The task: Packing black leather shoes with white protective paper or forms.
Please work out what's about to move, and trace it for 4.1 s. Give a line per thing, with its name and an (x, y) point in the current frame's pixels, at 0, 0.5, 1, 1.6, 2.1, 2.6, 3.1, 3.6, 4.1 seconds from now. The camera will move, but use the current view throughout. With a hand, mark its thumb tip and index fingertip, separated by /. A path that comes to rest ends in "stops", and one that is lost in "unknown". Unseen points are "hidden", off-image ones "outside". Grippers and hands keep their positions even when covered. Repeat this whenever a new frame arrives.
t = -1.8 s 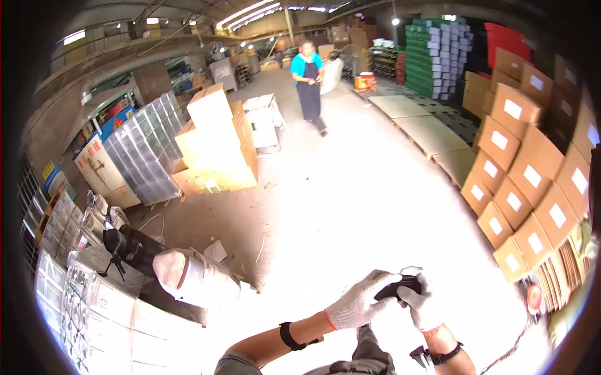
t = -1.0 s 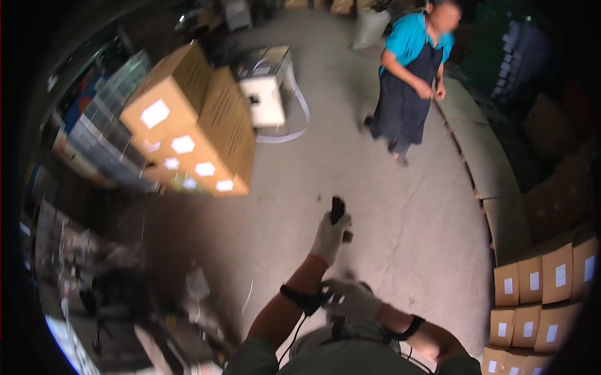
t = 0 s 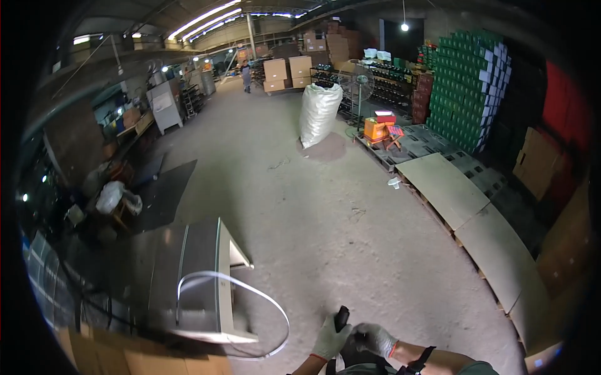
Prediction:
small black handheld device: (342, 318) (283, 190) (284, 121) (282, 98) (287, 87) (286, 80) (293, 80) (296, 75) (307, 70)
left hand: (348, 324)/(338, 314) (285, 199)/(281, 191) (282, 128)/(281, 119) (281, 99)/(279, 95) (289, 85)/(289, 82) (287, 80)/(288, 82) (292, 78)/(294, 78) (297, 76)/(298, 76) (305, 70)/(306, 71)
right hand: (359, 334)/(351, 333) (281, 183)/(277, 179) (281, 121)/(283, 121) (281, 98)/(284, 100) (287, 85)/(288, 85) (285, 78)/(287, 79) (292, 78)/(294, 79) (295, 74)/(296, 75) (306, 69)/(308, 70)

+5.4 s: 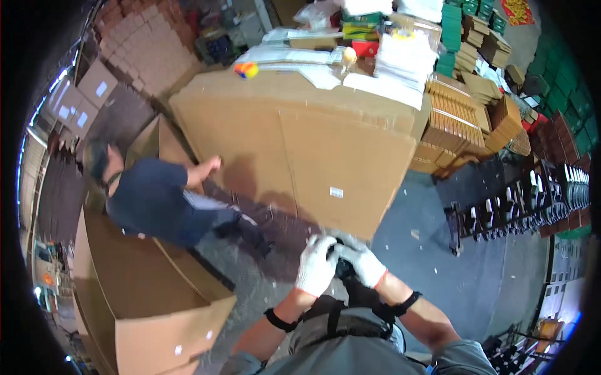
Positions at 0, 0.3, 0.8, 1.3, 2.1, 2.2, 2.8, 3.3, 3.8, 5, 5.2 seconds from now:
small black handheld device: (341, 262) (346, 188) (369, 65) (363, 73) (353, 70) (352, 68) (354, 55) hidden hidden hidden hidden
black metal shoe rack: (521, 354) (521, 354) (521, 354) (521, 354) (521, 354) (521, 354) (521, 354) (521, 354) (521, 354) hidden outside
left hand: (336, 253)/(334, 244) (337, 177)/(337, 166) (312, 96)/(310, 89) (318, 108)/(318, 97) (312, 109)/(314, 101) (312, 109)/(313, 101) (314, 95)/(313, 91) (395, 211)/(403, 211) (489, 306)/(490, 310) unknown
right hand: (338, 248)/(333, 236) (340, 177)/(337, 168) (370, 59)/(367, 57) (359, 68)/(359, 69) (352, 63)/(351, 60) (352, 64)/(351, 61) (407, 121)/(408, 121) (469, 300)/(470, 302) outside outside outside

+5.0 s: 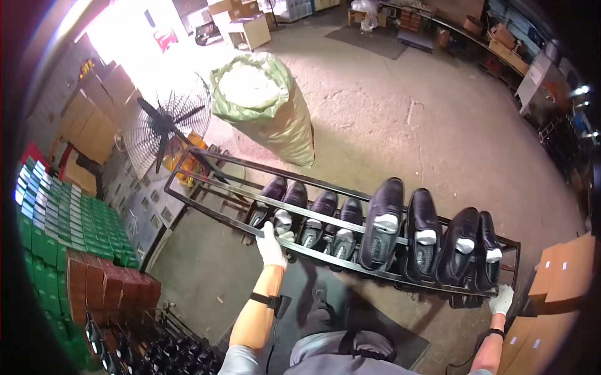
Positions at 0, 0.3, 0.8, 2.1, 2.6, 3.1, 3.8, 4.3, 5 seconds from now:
black metal shoe rack: (347, 230) (355, 233) (375, 219) (409, 170) (401, 166) stops
white shoe form: hidden hidden hidden hidden hidden hidden (340, 80) (438, 94) (435, 101)
white shoe form: hidden hidden hidden hidden hidden hidden (320, 96) (406, 125) (410, 147)
left hand: (266, 222)/(275, 228) (286, 221)/(287, 224) (357, 199)/(363, 206) (392, 93)/(388, 96) (289, 93)/(283, 90) (270, 119)/(269, 117) (310, 98)/(333, 93) (393, 126)/(409, 118) (398, 143)/(409, 138)
right hand: (495, 293)/(498, 291) (501, 306)/(510, 296) (512, 317)/(519, 315) (497, 301)/(509, 300) (336, 152)/(341, 144) (269, 99)/(271, 101) (326, 92)/(342, 80) (447, 106)/(461, 105) (430, 116)/(442, 109)

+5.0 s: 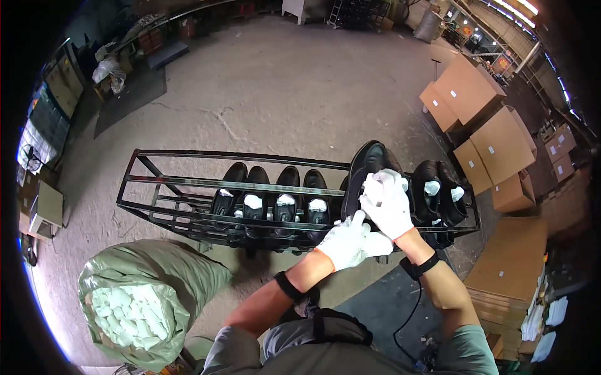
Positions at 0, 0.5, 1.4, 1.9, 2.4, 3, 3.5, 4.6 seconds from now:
white shoe form: (375, 188) (365, 190) (362, 197) (359, 194) (363, 200) stops
white shoe form: (376, 245) (373, 244) (357, 244) (343, 265) (367, 240) (427, 232) (436, 197) hidden
left hand: (360, 250)/(360, 234) (363, 248)/(365, 231) (342, 247)/(346, 235) (327, 271)/(332, 253) (364, 255)/(361, 242) (417, 242)/(419, 251) (413, 197)/(413, 222) (418, 209)/(426, 197)
right hand: (365, 198)/(373, 180) (368, 198)/(369, 184) (364, 194)/(364, 189) (354, 195)/(358, 192) (381, 208)/(380, 194) (430, 241)/(432, 210) (423, 207)/(435, 178) (403, 198)/(402, 190)

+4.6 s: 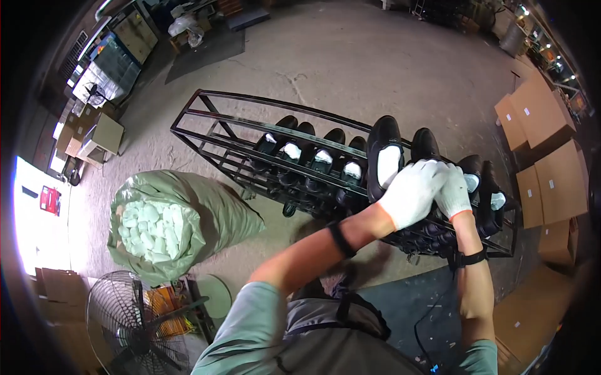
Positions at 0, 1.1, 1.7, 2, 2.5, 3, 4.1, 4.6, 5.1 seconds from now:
white shoe form: hidden hidden (151, 228) (169, 231) (393, 277) (472, 183) hidden (461, 201) (480, 216)
white shoe form: hidden hidden (148, 254) (158, 249) (368, 262) (436, 236) (452, 195) (444, 210) (492, 244)
left hand: (435, 188)/(446, 176) (156, 240)/(143, 234) (155, 255)/(141, 253) (152, 252)/(162, 236) (376, 290)/(392, 269) (434, 240)/(443, 229) (459, 189)/(460, 191) (454, 208)/(457, 203) (479, 246)/(487, 230)
right hand: (431, 182)/(431, 173) (327, 191)/(335, 177) (154, 232)/(151, 223) (181, 224)/(180, 225) (380, 286)/(387, 265) (456, 185)/(473, 172) (454, 201)/(457, 199) (460, 199)/(463, 199) (483, 255)/(503, 228)

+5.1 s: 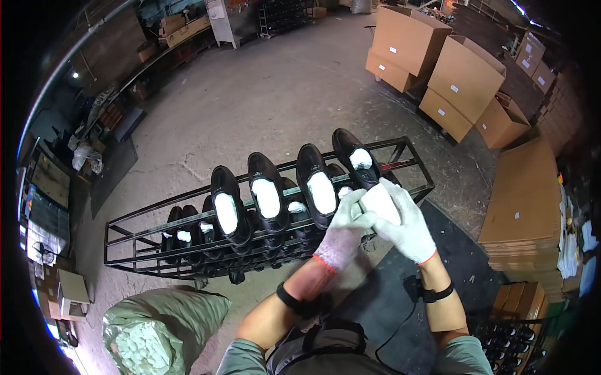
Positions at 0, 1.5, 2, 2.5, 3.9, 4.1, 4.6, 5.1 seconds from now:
white shoe form: (379, 206) (365, 164) (370, 176) (369, 165) hidden hidden hidden hidden
left hand: (367, 217)/(367, 196) (360, 163)/(368, 153) (362, 158)/(366, 148) (335, 190)/(344, 176) (178, 356)/(171, 357) (170, 362)/(164, 360) (164, 360)/(165, 359) (171, 354)/(173, 355)
right hand: (371, 226)/(381, 182) (371, 170)/(372, 156) (368, 165)/(368, 162) (373, 161)/(373, 161) (168, 340)/(169, 337) (169, 355)/(166, 352) (166, 347)/(157, 335) (158, 341)/(156, 339)

